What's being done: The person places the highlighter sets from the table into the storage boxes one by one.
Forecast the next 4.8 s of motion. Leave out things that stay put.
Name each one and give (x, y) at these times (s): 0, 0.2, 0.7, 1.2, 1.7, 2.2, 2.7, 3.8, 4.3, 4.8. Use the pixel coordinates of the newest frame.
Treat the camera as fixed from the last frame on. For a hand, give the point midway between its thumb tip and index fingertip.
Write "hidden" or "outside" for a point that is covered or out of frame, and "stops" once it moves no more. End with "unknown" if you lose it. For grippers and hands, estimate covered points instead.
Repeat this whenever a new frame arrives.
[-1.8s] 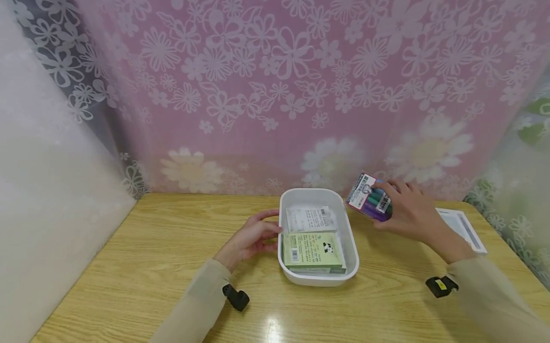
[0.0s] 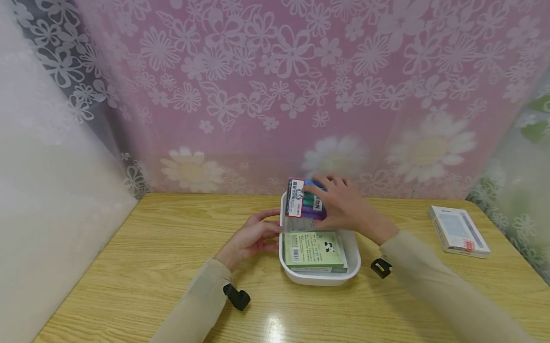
clear pack of colorful highlighters: (312, 199) (310, 201) (310, 207) (310, 218) stops
right hand: (313, 205) (311, 206) (312, 211) (312, 221) (314, 223) (331, 212) (351, 209) (403, 215) (424, 223) (441, 221)

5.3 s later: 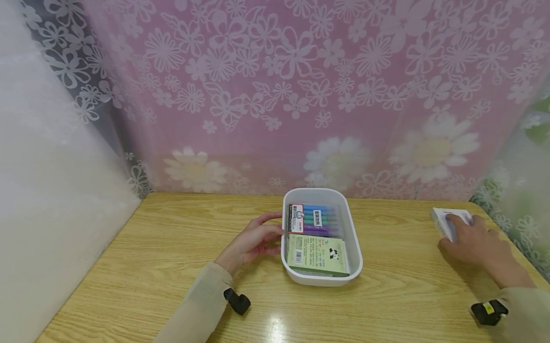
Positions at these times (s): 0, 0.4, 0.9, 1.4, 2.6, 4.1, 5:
white highlighter box with window: (460, 229) (460, 225) (458, 224) (455, 223) (434, 213) (379, 198) (349, 198)
right hand: (450, 227) (453, 229) (454, 230) (451, 230) (434, 219) (382, 206) (355, 206)

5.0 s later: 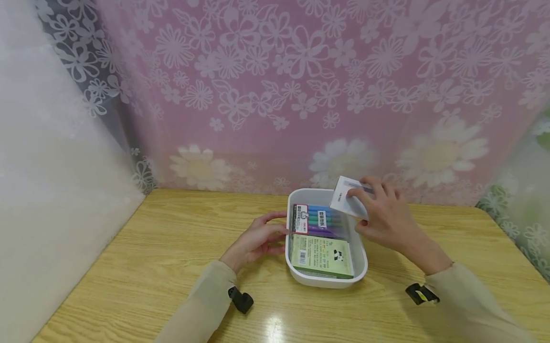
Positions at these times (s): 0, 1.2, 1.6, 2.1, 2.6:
white highlighter box with window: (358, 199) (327, 208) (324, 212) (321, 215) (321, 216)
right hand: (361, 208) (330, 216) (328, 219) stops

